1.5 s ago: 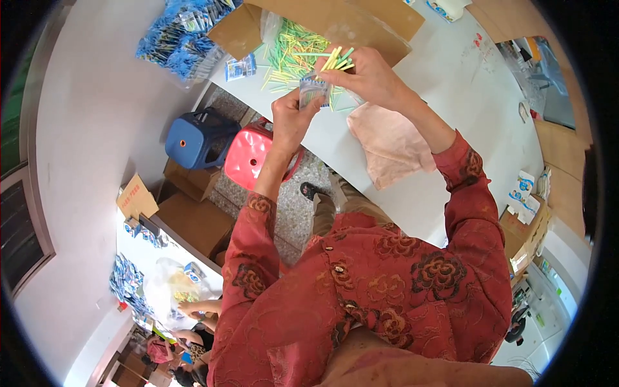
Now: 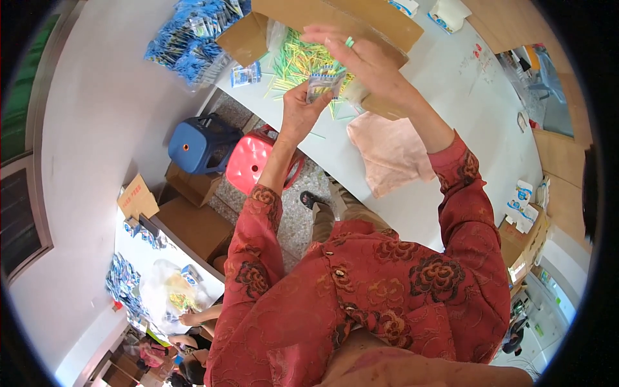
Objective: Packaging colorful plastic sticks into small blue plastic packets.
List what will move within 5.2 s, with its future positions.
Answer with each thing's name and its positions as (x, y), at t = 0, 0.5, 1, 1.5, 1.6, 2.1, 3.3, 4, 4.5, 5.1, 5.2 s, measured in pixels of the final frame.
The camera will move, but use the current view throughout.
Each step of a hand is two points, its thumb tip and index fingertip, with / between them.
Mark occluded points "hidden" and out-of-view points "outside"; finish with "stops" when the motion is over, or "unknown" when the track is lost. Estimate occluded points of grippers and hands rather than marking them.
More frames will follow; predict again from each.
small blue and clear plastic packet: (324, 86) (316, 89) (318, 103) (320, 114) (323, 115) (311, 111) (316, 111) (383, 179) (449, 243) (443, 291) (437, 295)
bunch of yellow and green plastic sticks: (332, 74) (318, 80) (316, 97) (319, 119) (323, 120) (311, 116) (318, 120) (379, 188) (445, 246) hidden hidden
left hand: (330, 94)/(330, 85) (324, 97)/(324, 87) (326, 109)/(326, 100) (306, 104)/(322, 108) (309, 106)/(324, 109) (297, 103)/(312, 103) (290, 94)/(313, 116) (367, 178)/(371, 173) (441, 249)/(443, 245) (435, 286)/(437, 284) (429, 290)/(431, 287)
right hand: (328, 45)/(306, 43) (317, 64)/(300, 52) (302, 71)/(286, 58) (299, 77)/(284, 61) (301, 79)/(284, 62) (310, 67)/(288, 58) (342, 102)/(336, 81) (390, 195)/(389, 183) (444, 255)/(448, 245) (441, 298)/(448, 291) (435, 300)/(442, 294)

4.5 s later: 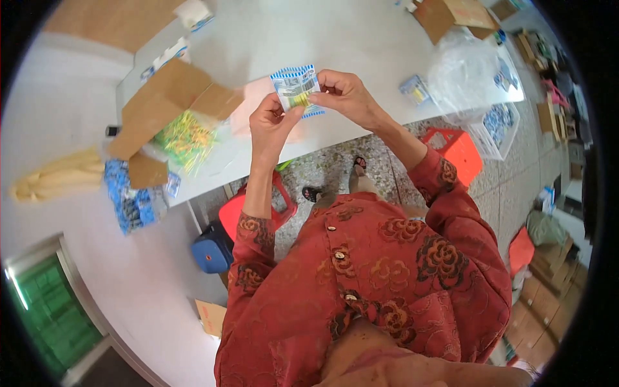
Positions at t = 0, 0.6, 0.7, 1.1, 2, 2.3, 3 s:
small blue and clear plastic packet: (297, 92) (421, 112) (428, 122) (422, 143) (454, 142) (477, 152) (486, 152)
left hand: (298, 103)/(297, 99) (410, 119)/(410, 116) (416, 128)/(416, 125) (413, 141)/(418, 139) (441, 138)/(442, 139) (467, 151)/(468, 155) (438, 130)/(455, 126)
right hand: (312, 100)/(304, 92) (422, 118)/(422, 105) (427, 126)/(427, 114) (420, 142)/(424, 134) (457, 140)/(462, 136) (485, 165)/(484, 139) (484, 156)/(484, 148)

